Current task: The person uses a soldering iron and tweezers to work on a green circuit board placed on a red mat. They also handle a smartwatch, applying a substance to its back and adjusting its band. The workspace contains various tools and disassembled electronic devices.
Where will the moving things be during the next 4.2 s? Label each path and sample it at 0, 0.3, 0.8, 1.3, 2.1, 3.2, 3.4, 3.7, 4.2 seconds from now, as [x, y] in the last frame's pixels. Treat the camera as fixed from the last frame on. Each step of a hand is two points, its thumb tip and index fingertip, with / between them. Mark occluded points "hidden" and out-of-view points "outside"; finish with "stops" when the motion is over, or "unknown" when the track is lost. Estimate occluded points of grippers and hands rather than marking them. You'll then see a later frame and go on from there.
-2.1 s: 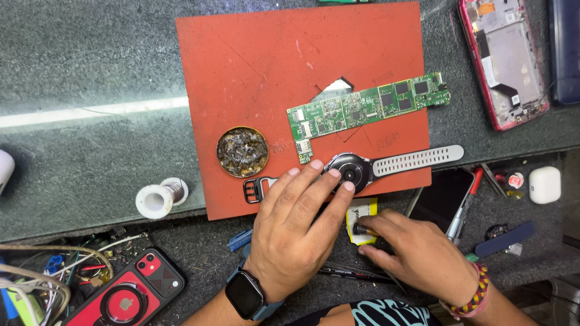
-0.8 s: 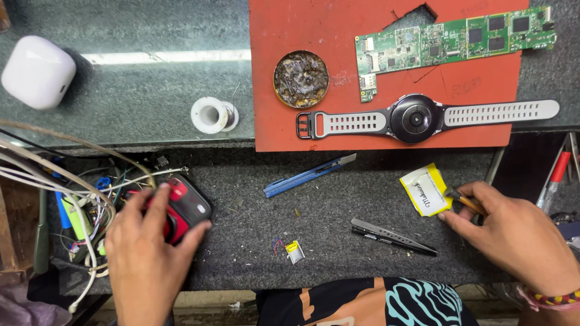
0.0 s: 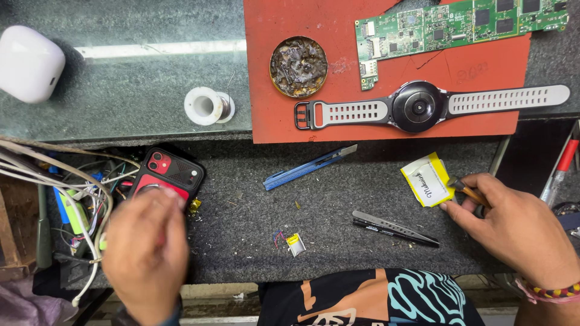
large yellow and white battery: [428, 179] [428, 179] [428, 179] [428, 179] [428, 179] [344, 172] [310, 165] [224, 149] [224, 149]
tiny silver battery with wires: [295, 245] [295, 245] [300, 240] [343, 216] stops
orange precision screwdriver with black cap: [472, 193] [468, 192] [467, 190] [470, 191] [466, 193] [472, 207] [441, 229] [433, 224] [510, 196]
left hand: [181, 200]/[171, 192] [201, 252]/[196, 251] [291, 245]/[284, 241] [257, 215]/[254, 203] [297, 229]/[288, 226] [346, 208]/[338, 199] [313, 198]/[308, 186] [327, 209]/[324, 195] [360, 237]/[370, 224]
right hand: [450, 208]/[469, 185] [449, 208]/[465, 185] [449, 205]/[464, 185] [452, 204]/[467, 183] [444, 204]/[460, 185] [449, 221]/[469, 207] [427, 240]/[447, 225] [413, 239]/[442, 224] [483, 206]/[498, 207]

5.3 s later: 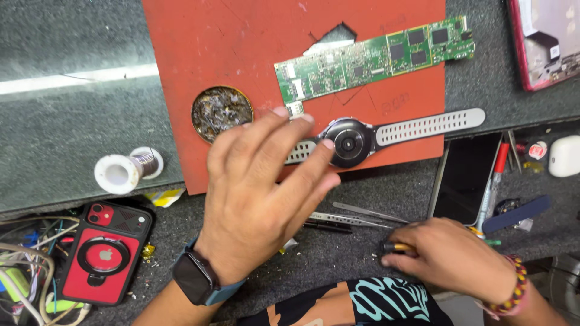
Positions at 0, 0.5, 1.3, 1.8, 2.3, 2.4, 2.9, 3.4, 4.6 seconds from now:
smartwatch with grey strap: [347, 143] [350, 143] [351, 155] [358, 159] [339, 190] [333, 182] stops
long green circuit board: [373, 61] [373, 61] [373, 61] [373, 61] [373, 61] [373, 61] [373, 61] [373, 61] [370, 78]
orange precision screwdriver with black cap: [401, 247] [513, 187] [433, 156] [416, 163] [381, 190] [373, 179] [342, 206] stops
perforated steel tweezers: [349, 220] [349, 220] [349, 220] [349, 220] [349, 220] [349, 220] [349, 220] [316, 245] [480, 152]
left hand: [339, 179]/[332, 142] [332, 180]/[345, 150] [322, 189]/[341, 163] [345, 188]/[353, 146] [315, 215]/[328, 192] [304, 208]/[315, 182] [257, 236]/[255, 214] [231, 245]/[227, 227] [300, 157]/[300, 110]
right hand: [386, 263]/[400, 248] [574, 211]/[514, 191] [407, 175]/[407, 131] [398, 179]/[402, 140] [376, 207]/[379, 184] [373, 194]/[373, 172] [353, 217]/[347, 202] [339, 249]/[338, 225] [413, 159]/[450, 154]

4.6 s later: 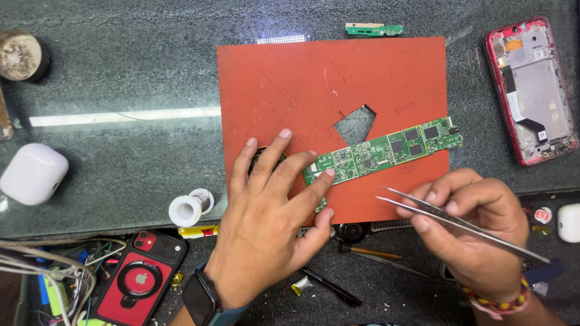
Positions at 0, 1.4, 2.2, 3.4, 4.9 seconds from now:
perforated steel tweezers: [462, 226] [397, 226] [385, 226] [376, 230] [374, 216]
left hand: [326, 215]/[328, 178] [328, 216]/[326, 178] [328, 214]/[311, 150] [328, 218]/[312, 154] [328, 220]/[313, 159]
right hand: [421, 220]/[451, 218] [372, 217]/[394, 222] [361, 222]/[383, 222] [353, 225]/[373, 225] [351, 215]/[371, 211]

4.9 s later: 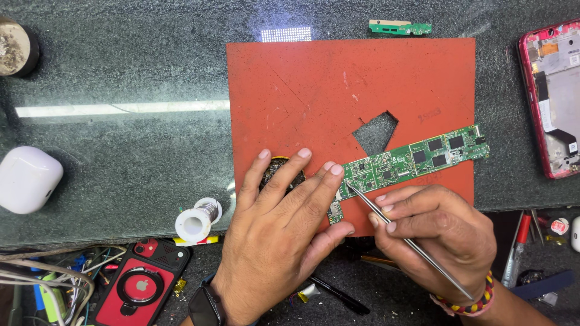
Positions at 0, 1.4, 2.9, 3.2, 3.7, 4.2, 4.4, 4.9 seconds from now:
perforated steel tweezers: [410, 242] [404, 242] [415, 240] [413, 239] [415, 238] [422, 238] [425, 237] [432, 234]
right hand: [371, 226]/[394, 225] [369, 223]/[391, 227] [379, 215]/[401, 223] [379, 214]/[400, 221] [382, 213]/[402, 220] [388, 212]/[408, 220] [391, 209]/[409, 220] [395, 203]/[415, 216]

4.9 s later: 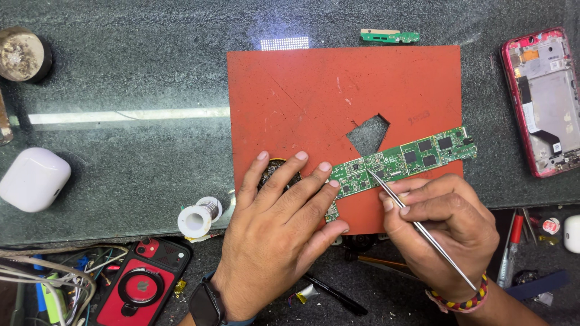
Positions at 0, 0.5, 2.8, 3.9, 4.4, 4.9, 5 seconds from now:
perforated steel tweezers: [422, 230] [419, 225] [430, 217] [432, 216] [439, 215] [433, 214] [433, 215]
right hand: [387, 202]/[406, 213] [387, 202]/[404, 210] [397, 191]/[417, 200] stops

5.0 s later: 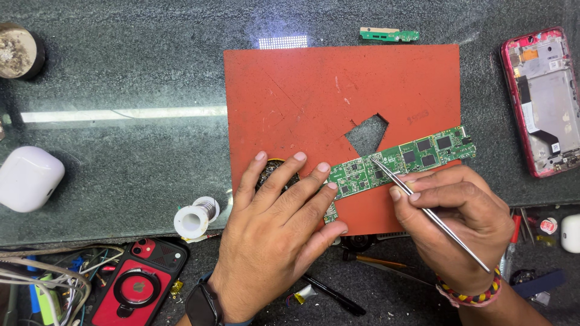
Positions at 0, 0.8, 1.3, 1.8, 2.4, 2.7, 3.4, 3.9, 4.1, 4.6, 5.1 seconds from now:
perforated steel tweezers: [430, 215] [435, 217] [435, 219] [434, 218] [432, 216] [432, 217] [431, 216] [451, 222] [447, 222] [441, 221] [442, 220]
right hand: [397, 192]/[415, 198] [399, 193]/[419, 200] [400, 194]/[418, 203] [397, 194]/[417, 202] [397, 195]/[415, 202] [398, 195]/[416, 202] [397, 193]/[415, 200] [410, 194]/[430, 204] [410, 193]/[430, 204] [405, 193]/[424, 205] [406, 191]/[425, 203]

